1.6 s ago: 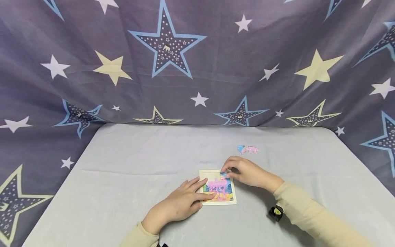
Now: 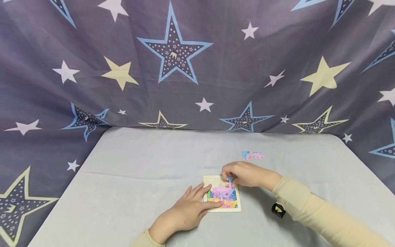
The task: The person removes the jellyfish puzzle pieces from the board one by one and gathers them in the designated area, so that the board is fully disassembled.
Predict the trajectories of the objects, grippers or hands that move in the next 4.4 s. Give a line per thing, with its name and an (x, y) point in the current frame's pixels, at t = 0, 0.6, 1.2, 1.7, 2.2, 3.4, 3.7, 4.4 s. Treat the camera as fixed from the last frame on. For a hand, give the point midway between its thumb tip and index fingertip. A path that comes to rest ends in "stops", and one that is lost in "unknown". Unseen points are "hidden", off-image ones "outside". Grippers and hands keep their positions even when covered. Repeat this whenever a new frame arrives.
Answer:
blue and pink corner puzzle piece: (230, 181) (231, 180) (249, 173) (267, 160) (269, 157) stops
right hand: (225, 183) (227, 177) (246, 169) (261, 155) (263, 152) (263, 151) (264, 152) (249, 164)

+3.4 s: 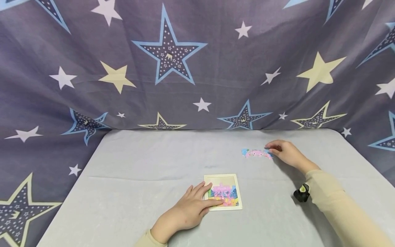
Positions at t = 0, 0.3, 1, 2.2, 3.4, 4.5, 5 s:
left hand: (213, 205) (213, 205) (212, 204) (209, 204) (203, 205) stops
right hand: (263, 148) (263, 149) (249, 163) (218, 181) (212, 188) stops

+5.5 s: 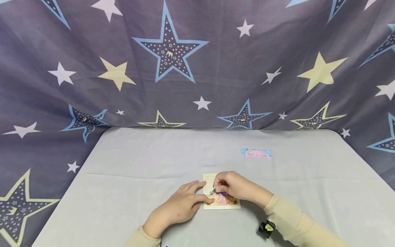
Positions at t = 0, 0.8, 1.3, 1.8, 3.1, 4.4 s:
green and pink edge puzzle piece: (214, 189) (224, 180) (239, 173) (247, 165) (246, 161) (246, 161)
right hand: (212, 190) (221, 179) (236, 172) (244, 165) (243, 158) (244, 164)

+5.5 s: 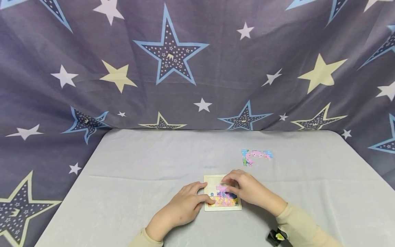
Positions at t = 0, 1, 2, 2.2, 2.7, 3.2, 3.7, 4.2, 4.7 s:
pink and purple puzzle piece: (222, 191) (222, 190) (222, 190) (222, 190) (223, 189) (224, 189) (225, 188) (231, 184) (246, 178)
right hand: (220, 186) (218, 188) (218, 188) (218, 188) (219, 188) (221, 183) (221, 181) (229, 177) (243, 172)

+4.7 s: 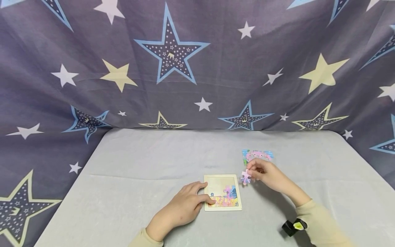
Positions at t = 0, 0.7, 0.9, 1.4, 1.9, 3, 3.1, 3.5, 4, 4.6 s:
pink and purple puzzle piece: (246, 178) (260, 170) (261, 168) (260, 164) stops
right hand: (243, 172) (256, 164) (258, 161) (256, 158) (255, 157) (254, 161) (252, 162) (244, 170) (234, 179) (227, 188)

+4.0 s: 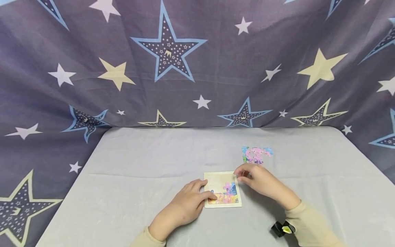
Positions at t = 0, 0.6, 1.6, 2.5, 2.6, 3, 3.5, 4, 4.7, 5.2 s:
right hand: (233, 176) (226, 185) (224, 186) stops

